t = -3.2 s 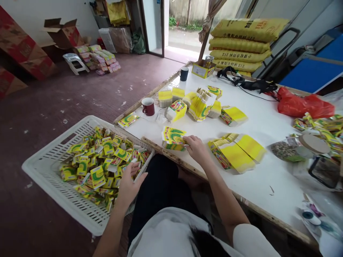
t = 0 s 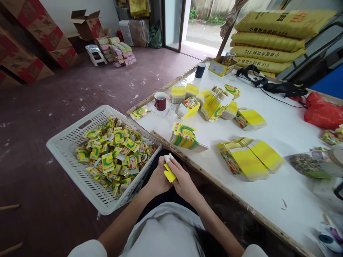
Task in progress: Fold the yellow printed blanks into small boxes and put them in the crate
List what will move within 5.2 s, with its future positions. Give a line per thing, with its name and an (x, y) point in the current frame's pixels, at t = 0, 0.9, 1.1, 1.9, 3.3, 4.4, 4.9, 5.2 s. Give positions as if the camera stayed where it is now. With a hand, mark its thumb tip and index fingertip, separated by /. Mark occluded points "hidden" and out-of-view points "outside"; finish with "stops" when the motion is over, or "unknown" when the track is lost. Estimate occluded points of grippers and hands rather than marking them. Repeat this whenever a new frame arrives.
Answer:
yellow printed box blank: (170, 171) (140, 147) hidden hidden hidden hidden hidden hidden
yellow printed box blank: hidden (185, 131) (184, 132) (185, 131) (155, 155) (167, 157) (170, 168) (177, 170)
left hand: (173, 176)/(172, 161) (150, 156)/(127, 145) (149, 156)/(132, 146) (169, 165)/(164, 155) (155, 154)/(164, 154) (162, 151)/(164, 152) (174, 182)/(169, 158) (179, 179)/(175, 159)
right hand: (171, 174)/(166, 158) (187, 146)/(190, 138) (191, 138)/(192, 136) (190, 138)/(195, 135) (160, 179)/(165, 165) (171, 162)/(174, 164) (175, 169)/(168, 168) (178, 164)/(171, 156)

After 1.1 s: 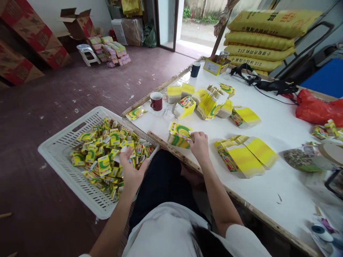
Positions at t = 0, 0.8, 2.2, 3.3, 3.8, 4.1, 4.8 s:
yellow printed box blank: (181, 131) (182, 130) (152, 155) (165, 157) (168, 167) (176, 169) (174, 163)
left hand: (147, 156)/(129, 147) (167, 164)/(162, 155) (152, 154)/(162, 154) (160, 151)/(161, 152) (172, 181)/(167, 158) (178, 178)/(173, 158) (171, 171)/(171, 156)
right hand: (189, 137)/(189, 135) (187, 137)/(192, 133) (158, 179)/(163, 165) (169, 162)/(172, 163) (173, 168)/(166, 167) (176, 163)/(169, 155) (178, 165)/(173, 151)

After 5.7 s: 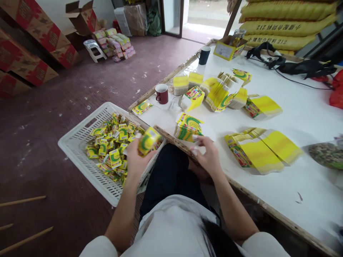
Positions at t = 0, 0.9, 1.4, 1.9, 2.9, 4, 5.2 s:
yellow printed box blank: (190, 123) (192, 122) (170, 154) (171, 155) (181, 158) (175, 158) hidden
yellow printed box blank: hidden hidden hidden hidden hidden (189, 122) (175, 137)
right hand: (190, 147)/(193, 137) (197, 132)/(202, 127) (177, 162)/(181, 161) (172, 163)/(176, 157) (186, 156)/(181, 151) (184, 161)/(179, 158) (186, 144)/(189, 141)

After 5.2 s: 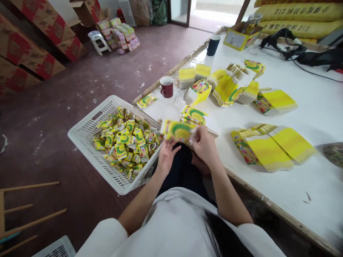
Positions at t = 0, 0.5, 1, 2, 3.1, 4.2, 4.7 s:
yellow printed box blank: (178, 131) (164, 147) (169, 148) (184, 154) (149, 135) hidden hidden
yellow printed box blank: hidden hidden hidden hidden (195, 115) (171, 147) (184, 150)
right hand: (190, 139)/(193, 135) (172, 159)/(177, 158) (172, 157)/(177, 152) (180, 160)/(178, 142) (198, 129)/(201, 124) (174, 157)/(176, 150) (187, 153)/(182, 148)

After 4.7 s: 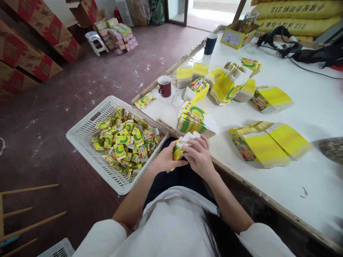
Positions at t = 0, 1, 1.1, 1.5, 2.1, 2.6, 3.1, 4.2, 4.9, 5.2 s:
yellow printed box blank: hidden hidden hidden (193, 112) (194, 113) (193, 112) (167, 142) (169, 145) (183, 148) (186, 155)
left hand: (185, 166)/(181, 142) (181, 159)/(180, 144) (181, 160)/(180, 144) (178, 154)/(174, 144) (152, 143)/(144, 142) (172, 144)/(167, 140) (161, 140)/(170, 132) (163, 141)/(168, 141) (187, 163)/(182, 146) (187, 163)/(186, 147)
right hand: (185, 151)/(180, 146) (188, 153)/(182, 149) (186, 155)/(183, 151) (181, 151)/(177, 139) (201, 121)/(202, 119) (200, 121)/(203, 116) (178, 154)/(181, 151) (171, 157)/(176, 147) (187, 149)/(195, 131) (182, 151)/(177, 143)

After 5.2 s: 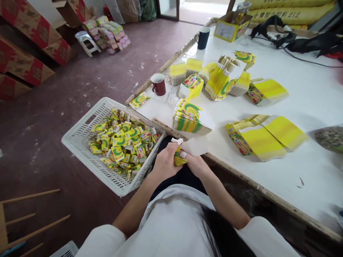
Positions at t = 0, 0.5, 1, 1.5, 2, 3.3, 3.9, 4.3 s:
yellow printed box blank: (182, 153) (178, 152) (175, 150) (175, 148) hidden hidden hidden hidden
yellow printed box blank: hidden hidden hidden (189, 109) (189, 109) (183, 114) (161, 141) (169, 145)
left hand: (184, 162)/(182, 145) (178, 155)/(174, 140) (178, 158)/(173, 139) (175, 156)/(171, 137) (153, 144)/(130, 135) (171, 149)/(170, 143) (162, 139)/(173, 138) (165, 140)/(168, 138)
right hand: (178, 150)/(173, 141) (181, 151)/(174, 141) (182, 154)/(176, 154) (176, 155)/(174, 141) (197, 115)/(204, 106) (192, 122)/(195, 119) (168, 154)/(176, 151) (178, 147)/(179, 144)

